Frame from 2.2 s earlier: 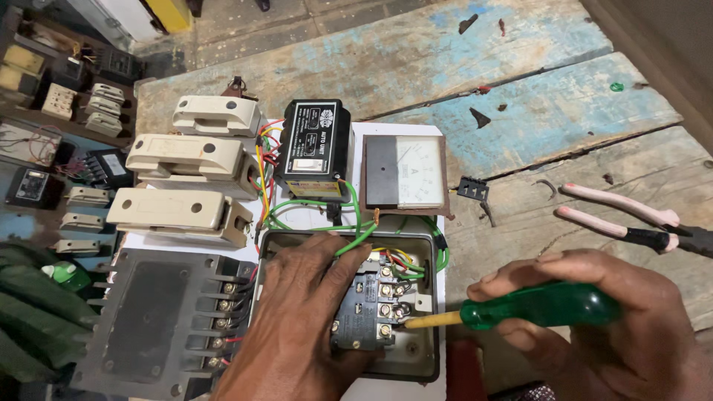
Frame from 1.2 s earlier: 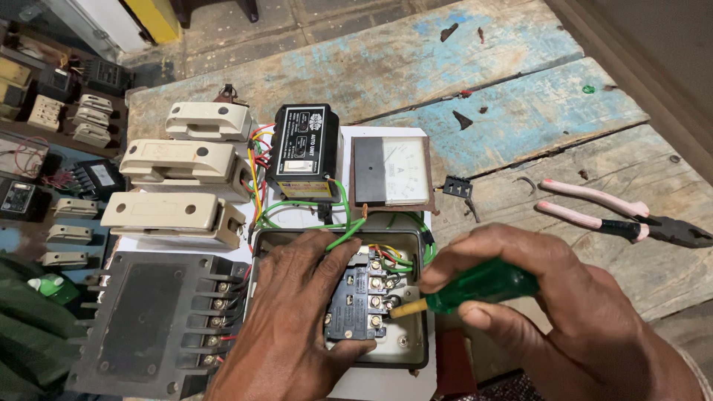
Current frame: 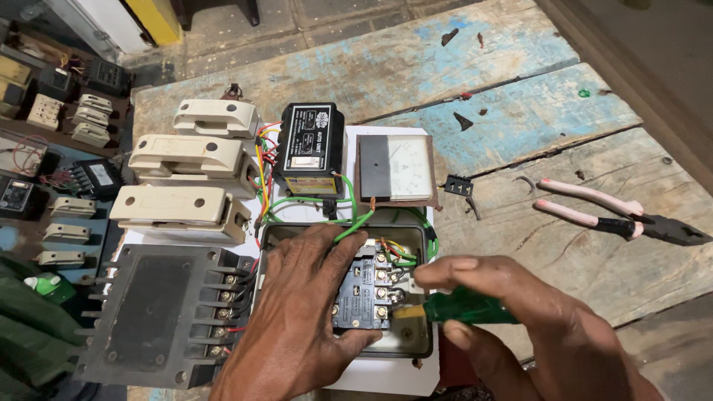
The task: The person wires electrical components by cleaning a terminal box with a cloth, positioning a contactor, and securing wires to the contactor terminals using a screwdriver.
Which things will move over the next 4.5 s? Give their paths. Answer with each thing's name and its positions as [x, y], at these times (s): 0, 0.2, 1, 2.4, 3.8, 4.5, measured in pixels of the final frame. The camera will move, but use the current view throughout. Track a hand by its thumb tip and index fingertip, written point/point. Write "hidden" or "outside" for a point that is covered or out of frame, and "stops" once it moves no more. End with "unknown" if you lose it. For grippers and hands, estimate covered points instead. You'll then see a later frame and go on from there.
green-handled screwdriver: [451, 307] [442, 323] [435, 321] [438, 325] [425, 264] [452, 331]
left hand: [373, 343]/[359, 233] [373, 340]/[361, 232] [393, 386]/[374, 341] [409, 372]/[407, 349] [405, 339]/[404, 325] [409, 337]/[408, 326]
right hand: [441, 327]/[464, 275] [428, 328]/[442, 297] [413, 346]/[424, 269] [420, 320]/[418, 281] [417, 259]/[398, 223] [425, 317]/[456, 282]

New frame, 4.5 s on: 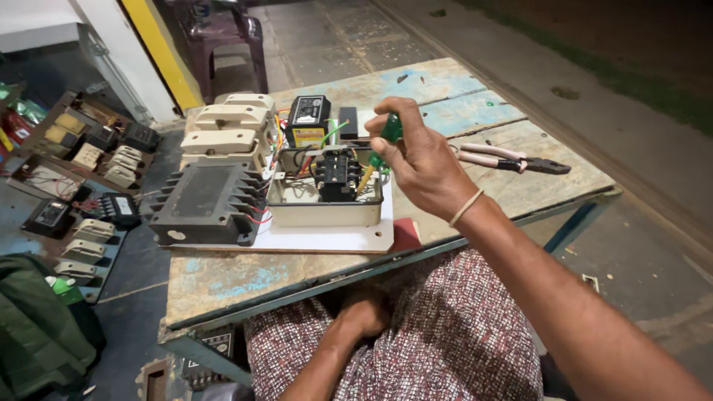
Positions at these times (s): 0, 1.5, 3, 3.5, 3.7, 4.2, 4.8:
green-handled screwdriver: [383, 147] [383, 146] [389, 142] [385, 136] [391, 146] [384, 149] [396, 156]
left hand: [385, 312]/[385, 307] [364, 221]/[332, 161] [364, 194]/[367, 184] [364, 197]/[367, 186] [360, 199]/[373, 185] [372, 241]/[323, 181] [367, 239]/[319, 191]
right hand: [370, 139]/[380, 109] [363, 150]/[374, 113] [378, 151]/[386, 124] [385, 149]/[380, 113] [379, 154]/[384, 116] [383, 164]/[382, 118] [395, 168]/[408, 128]

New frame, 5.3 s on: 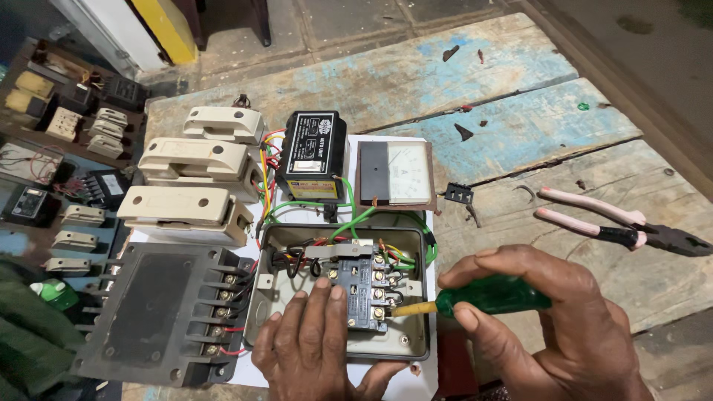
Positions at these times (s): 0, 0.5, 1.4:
green-handled screwdriver: [468, 299] [450, 302] [434, 320]
left hand: [405, 361]/[333, 290] [410, 373]/[336, 325] [399, 376]/[358, 334]
right hand: [460, 309]/[494, 253] [456, 322]/[458, 243] [448, 344]/[434, 280]

